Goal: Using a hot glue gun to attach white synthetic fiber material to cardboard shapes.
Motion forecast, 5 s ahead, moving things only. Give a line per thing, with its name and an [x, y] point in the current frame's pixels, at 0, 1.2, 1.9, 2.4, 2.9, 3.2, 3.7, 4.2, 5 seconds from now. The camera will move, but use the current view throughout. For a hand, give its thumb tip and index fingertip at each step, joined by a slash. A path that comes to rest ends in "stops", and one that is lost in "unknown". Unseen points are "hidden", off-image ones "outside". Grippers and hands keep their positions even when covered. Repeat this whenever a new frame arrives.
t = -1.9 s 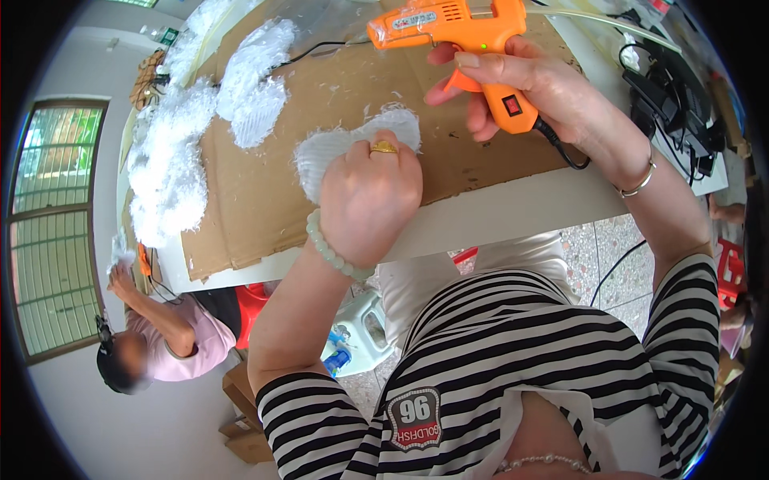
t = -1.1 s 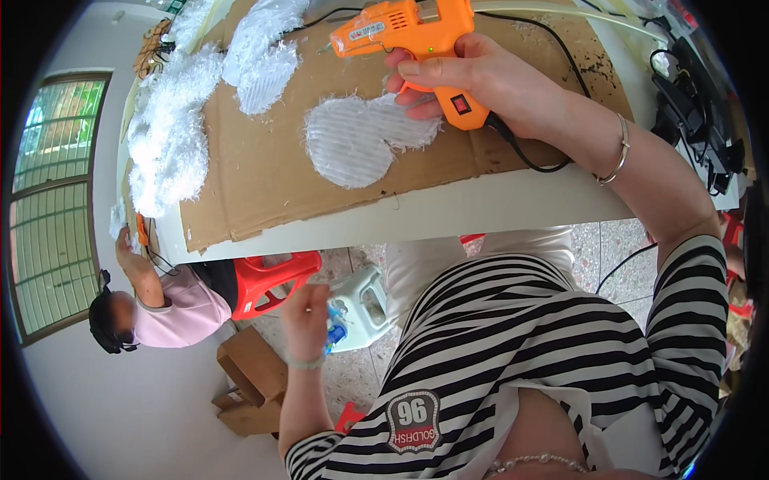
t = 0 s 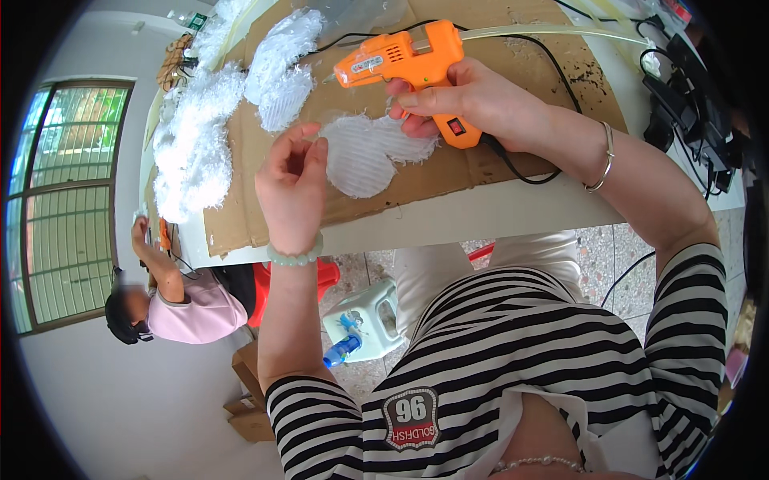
orange hot glue gun: [412, 62] [430, 38] [411, 57] [411, 56] [410, 60] [414, 55] [411, 59] [395, 82] [409, 83]
left hand: [321, 145]/[317, 134] [321, 152]/[322, 144] [327, 153]/[326, 147] [329, 158]/[329, 150] [349, 180]/[344, 161] [419, 207]/[399, 165] [420, 203]/[403, 165] [421, 203]/[406, 168] unknown
right hand: [405, 98]/[393, 94] [414, 69]/[401, 66] [407, 95]/[393, 89] [406, 96]/[396, 88] [408, 97]/[395, 89] [412, 92]/[395, 83] [425, 93]/[410, 80] [399, 121]/[401, 96] [417, 119]/[433, 99]

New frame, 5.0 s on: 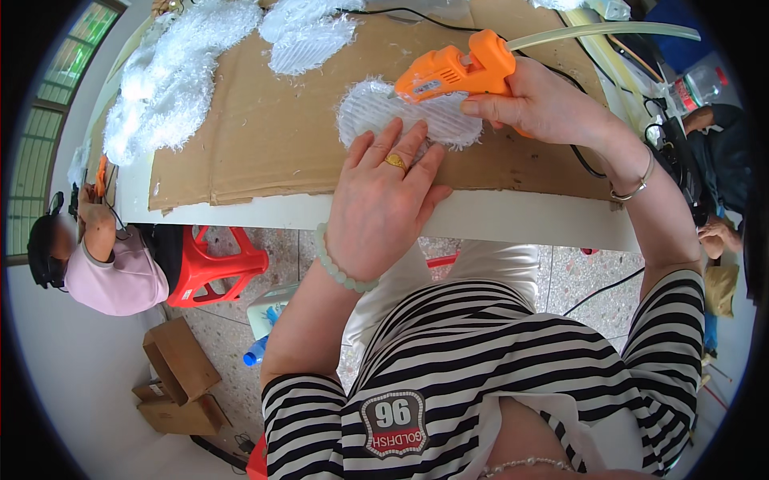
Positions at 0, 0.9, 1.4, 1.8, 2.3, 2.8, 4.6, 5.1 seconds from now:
orange hot glue gun: [466, 74] [499, 78] [496, 84] [518, 83] [539, 86] [538, 91] [527, 88] [496, 81]
right hand: [466, 109]/[477, 98] [503, 112]/[509, 103] [498, 121]/[496, 94] [525, 121]/[524, 95] [544, 119]/[542, 99] [541, 125]/[540, 101] [534, 118]/[531, 99] [504, 119]/[502, 90]

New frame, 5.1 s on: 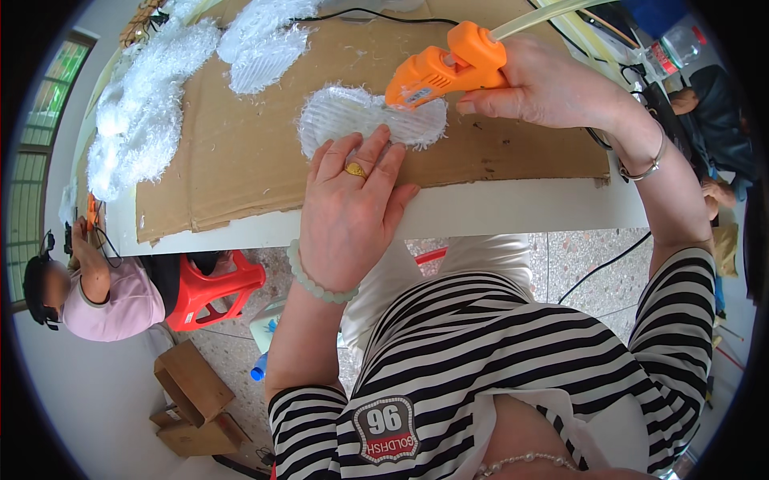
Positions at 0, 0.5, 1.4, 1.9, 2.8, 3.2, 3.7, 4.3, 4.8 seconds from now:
orange hot glue gun: [454, 70] [448, 49] [451, 54] [452, 55] [449, 58] [452, 51] [454, 51] [457, 48] [462, 43]
right hand: [467, 108]/[463, 78] [466, 96]/[464, 72] [436, 66]/[413, 85] [437, 67]/[412, 81] [433, 71]/[410, 80] [437, 63]/[410, 75] [438, 59]/[413, 72] [440, 53]/[416, 68] [445, 47]/[419, 60]

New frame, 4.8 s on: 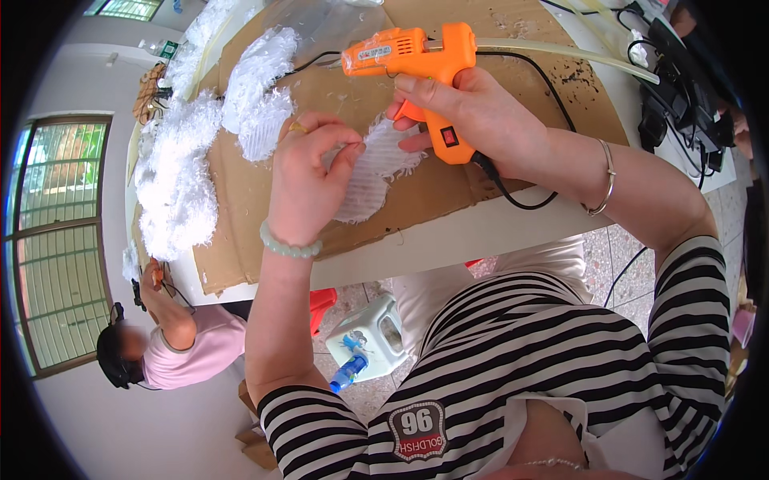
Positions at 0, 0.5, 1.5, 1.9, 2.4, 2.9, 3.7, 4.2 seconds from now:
orange hot glue gun: [421, 62] [430, 44] [409, 53] [366, 70] [374, 77] [373, 75] [349, 141] [345, 118]
left hand: [355, 149]/[356, 140] [389, 188]/[374, 143] [375, 176]/[367, 146] [367, 184]/[365, 163] [269, 248]/[260, 239] [264, 256]/[273, 242] [394, 252]/[367, 234] [366, 229]/[343, 210]
right hand: [400, 78]/[389, 93] [408, 62]/[394, 75] [388, 77]/[381, 82] [346, 105]/[348, 110] [356, 108]/[356, 112] [367, 109]/[364, 114] [348, 178]/[344, 178] [336, 152]/[339, 153]

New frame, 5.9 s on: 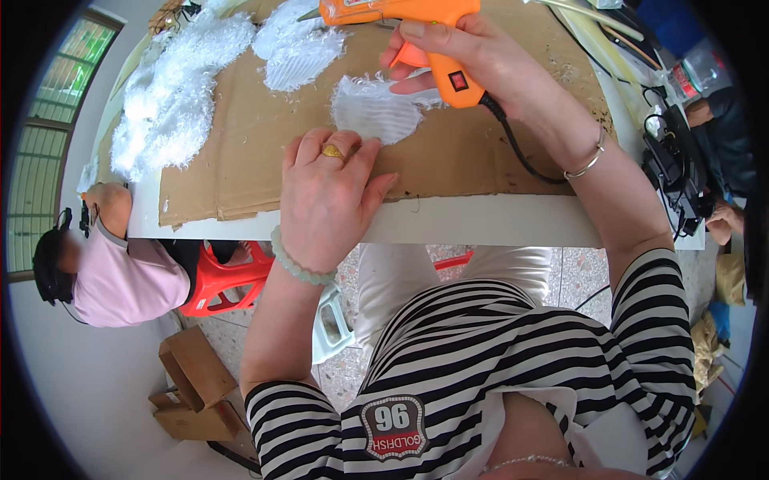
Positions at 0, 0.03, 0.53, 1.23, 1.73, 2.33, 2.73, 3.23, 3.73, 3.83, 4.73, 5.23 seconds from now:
orange hot glue gun: [415, 12] [416, 11] [376, 88] [377, 70] [384, 77] [395, 32] [411, 60] [417, 50] [375, 71] [379, 61] outside outside
white ribbed fluffy wing piece: [383, 108] [383, 108] [383, 108] [383, 108] [383, 108] [381, 102] [373, 100] [376, 90] [362, 94] [362, 94] [382, 78] [382, 78]
white fluffy fabric piece: [303, 62] [303, 62] [303, 62] [303, 62] [303, 62] [303, 62] [303, 62] [303, 62] [303, 62] [303, 62] [303, 62] [319, 55]
left hand: [381, 178]/[373, 141] [380, 179]/[373, 142] [388, 181]/[379, 142] [392, 175]/[381, 137] [395, 171]/[390, 141] [397, 169]/[394, 139] [405, 166]/[392, 135] [404, 158]/[396, 121] [386, 170]/[372, 124] [387, 171]/[373, 127] [386, 154]/[378, 115] [303, 57]/[309, 42]
right hand: [405, 25]/[386, 37] [410, 25]/[390, 34] [404, 110]/[396, 75] [396, 108]/[395, 63] [410, 100]/[406, 61] [408, 73]/[409, 38] [416, 97]/[419, 89] [419, 86]/[428, 75] [388, 108]/[396, 61] [391, 100]/[400, 53] outside/[449, 16] outside

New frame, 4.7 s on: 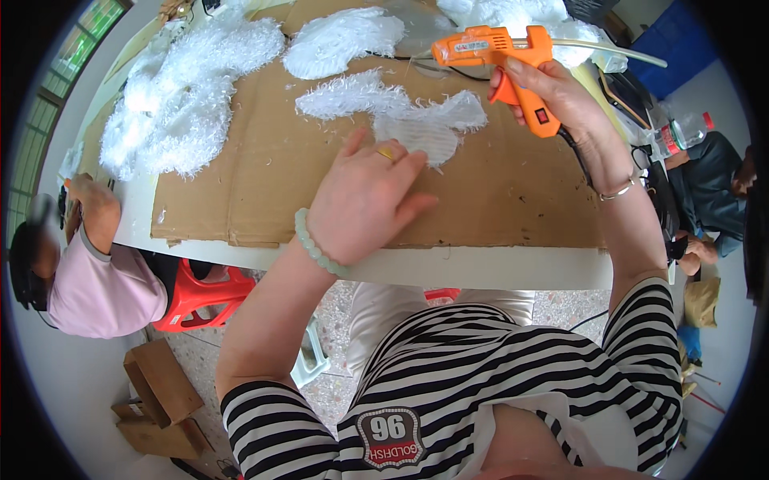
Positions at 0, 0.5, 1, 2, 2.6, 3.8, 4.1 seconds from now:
orange hot glue gun: [502, 53] [575, 31] [545, 50] [459, 115] [454, 114] [447, 118] [448, 122]
white fluffy fabric piece: [348, 96] [354, 87] [314, 55] stops
left hand: [417, 201]/[416, 164] [335, 86]/[344, 71] [285, 5]/[278, 1] [389, 97]/[386, 96] [392, 94]/[390, 92] unknown
right hand: [503, 61]/[493, 79] [589, 39]/[547, 40] [565, 72]/[536, 70] [468, 148]/[471, 130] [462, 145]/[464, 127] [454, 144]/[462, 121] [456, 150]/[462, 123]

